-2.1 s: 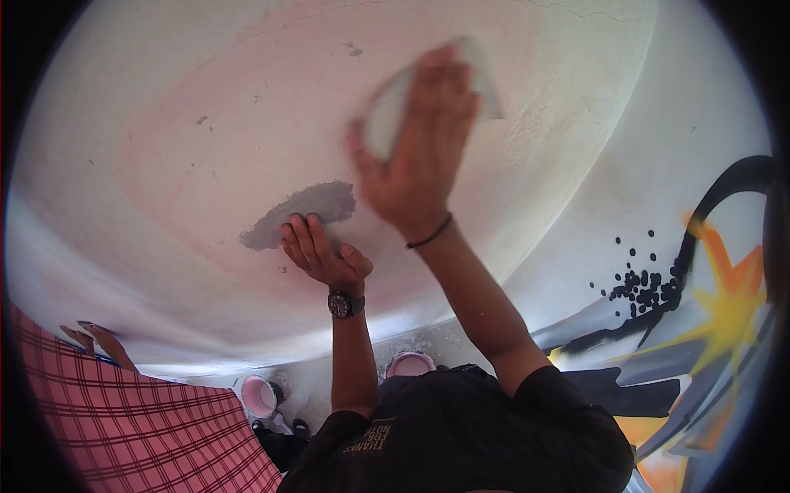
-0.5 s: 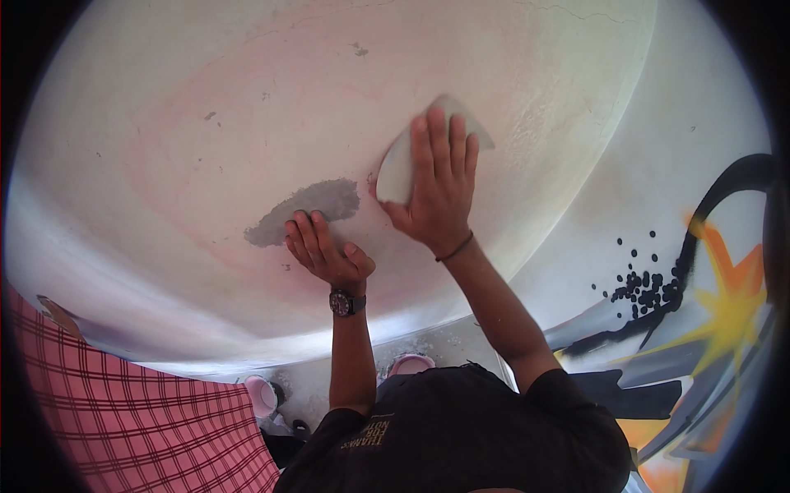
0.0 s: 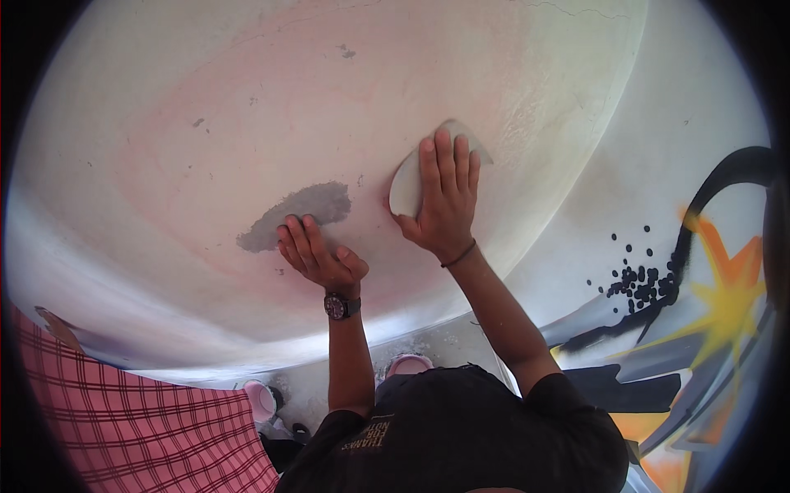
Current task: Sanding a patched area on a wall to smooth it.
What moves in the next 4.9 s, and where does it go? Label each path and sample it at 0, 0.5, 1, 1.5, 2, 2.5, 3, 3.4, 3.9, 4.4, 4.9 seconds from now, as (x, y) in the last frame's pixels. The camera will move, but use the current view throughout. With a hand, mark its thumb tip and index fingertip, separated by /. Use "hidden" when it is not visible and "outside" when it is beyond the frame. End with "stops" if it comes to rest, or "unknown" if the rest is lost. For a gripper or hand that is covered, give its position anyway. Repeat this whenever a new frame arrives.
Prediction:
grey sandpaper sheet: (434, 169) (437, 175) (432, 165) (435, 177) (429, 186) (428, 148) (423, 126) (429, 92) (417, 69) (421, 92) (425, 113)
right hand: (385, 199)/(424, 130) (385, 200)/(426, 135) (377, 197)/(412, 127) (385, 211)/(422, 141) (379, 214)/(413, 149) (371, 186)/(409, 115) (369, 166)/(409, 95) (372, 132)/(411, 58) (338, 125)/(405, 27) unknown

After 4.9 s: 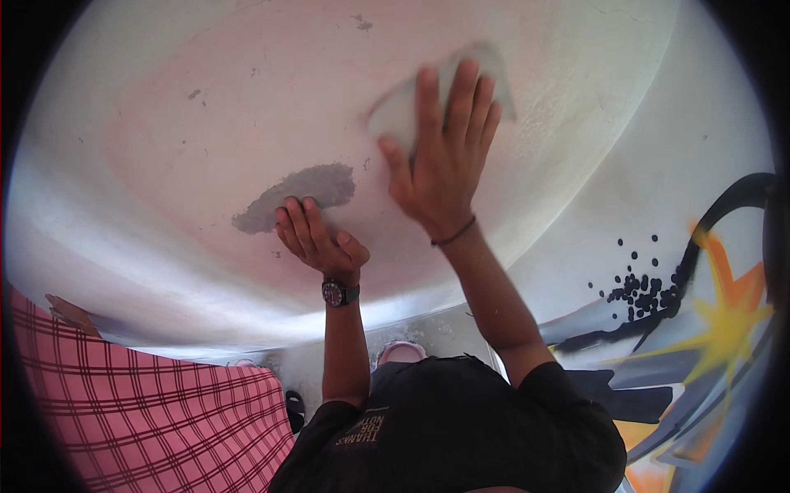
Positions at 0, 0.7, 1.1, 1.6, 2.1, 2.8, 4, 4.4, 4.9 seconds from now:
grey sandpaper sheet: (442, 101) (455, 48) (458, 86) (481, 19) (499, 17) (473, 38) (475, 107) (443, 153) (455, 107)
right hand: (385, 140)/(426, 76) (393, 82)/(443, 15) (407, 121)/(454, 63) outside (431, 27)/outside (408, 72)/(440, 3) (427, 126)/(445, 73) (404, 176)/(411, 131) (405, 133)/(418, 74)

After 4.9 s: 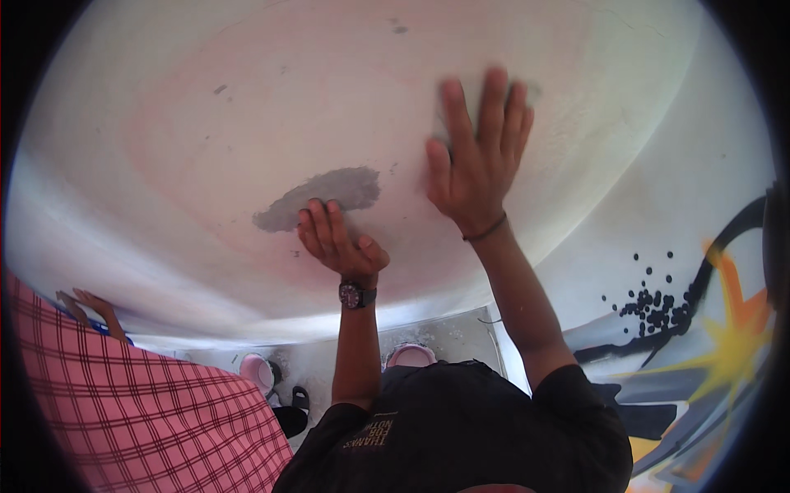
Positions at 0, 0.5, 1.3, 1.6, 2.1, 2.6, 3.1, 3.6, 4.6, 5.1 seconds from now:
grey sandpaper sheet: (486, 113) (518, 52) (488, 147) (473, 188) (509, 145) (504, 102) (492, 172) (483, 204) (507, 179) (507, 146)
left hand: (359, 233)/(327, 201) (362, 224)/(334, 190) (311, 224)/(278, 194) (317, 225)/(282, 194) (327, 226)/(295, 189) (313, 233)/(278, 199) (307, 236)/(269, 205) unknown
right hand: (434, 136)/(450, 76) (484, 80)/(515, 38) unknown

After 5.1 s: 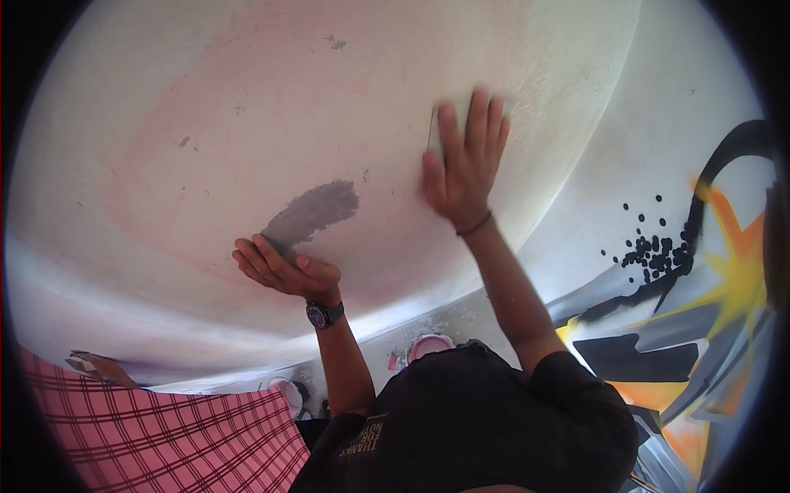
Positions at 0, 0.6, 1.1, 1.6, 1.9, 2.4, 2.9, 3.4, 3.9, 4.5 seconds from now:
grey sandpaper sheet: (467, 128) (437, 27) (441, 68) (448, 130) (462, 18) (447, 103) (424, 100) (422, 150) (449, 128) (455, 77)
right hand: (427, 152)/(439, 102) (395, 64)/outside (393, 108)/(394, 49) (408, 150)/(420, 97) (412, 50)/outside (424, 116)/(448, 59) (406, 122)/(424, 62) (401, 169)/(426, 113) (423, 139)/(447, 91) (437, 105)/(461, 37)

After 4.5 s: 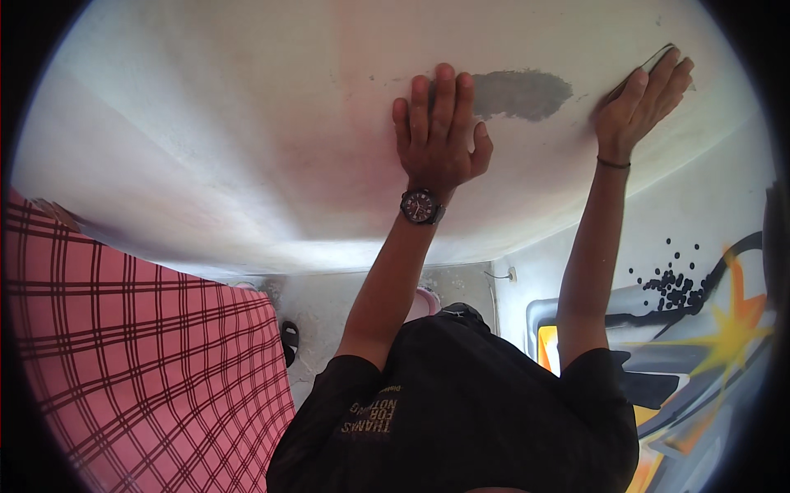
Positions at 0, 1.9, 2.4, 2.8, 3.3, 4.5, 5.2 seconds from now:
grey sandpaper sheet: (657, 74) (627, 90) (597, 113) (665, 46) (595, 103) (620, 70) (596, 115)
left hand: (476, 122)/(464, 75) (464, 118)/(442, 68) (464, 116)/(443, 67) (458, 112)/(438, 62) (457, 107)/(435, 55) (433, 107)/(409, 59) (457, 113)/(435, 63)
right hand: (640, 80)/(670, 56) (603, 92)/(637, 65) (571, 115)/(607, 90) (643, 25)/outside (572, 107)/(616, 90) (587, 74)/(627, 48) (564, 123)/(601, 98)

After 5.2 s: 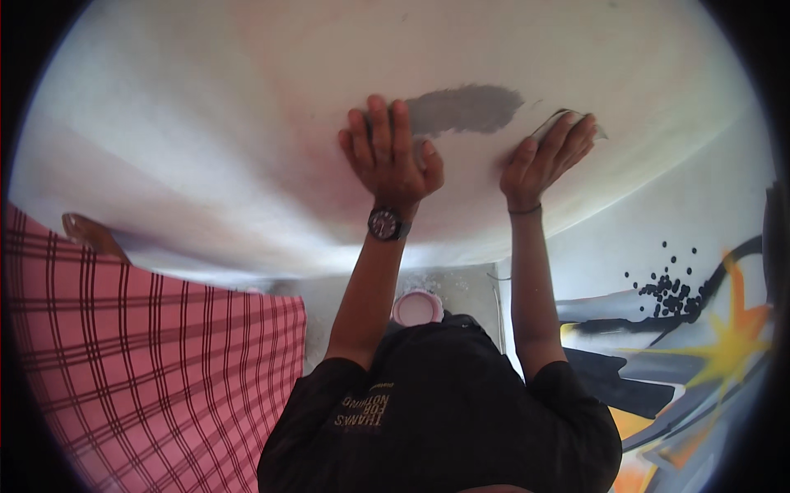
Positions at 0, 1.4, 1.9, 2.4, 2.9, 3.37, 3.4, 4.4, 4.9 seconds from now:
grey sandpaper sheet: (567, 128) (623, 100) (619, 91) (589, 125) (584, 133) (567, 154) (566, 151) (582, 127) (591, 113)
right hand: (533, 139)/(573, 109) (598, 98)/(640, 77) (574, 113)/(615, 86) (557, 131)/(597, 104) (553, 140)/(590, 112) (536, 159)/(573, 135) (537, 159)/(574, 135) unknown

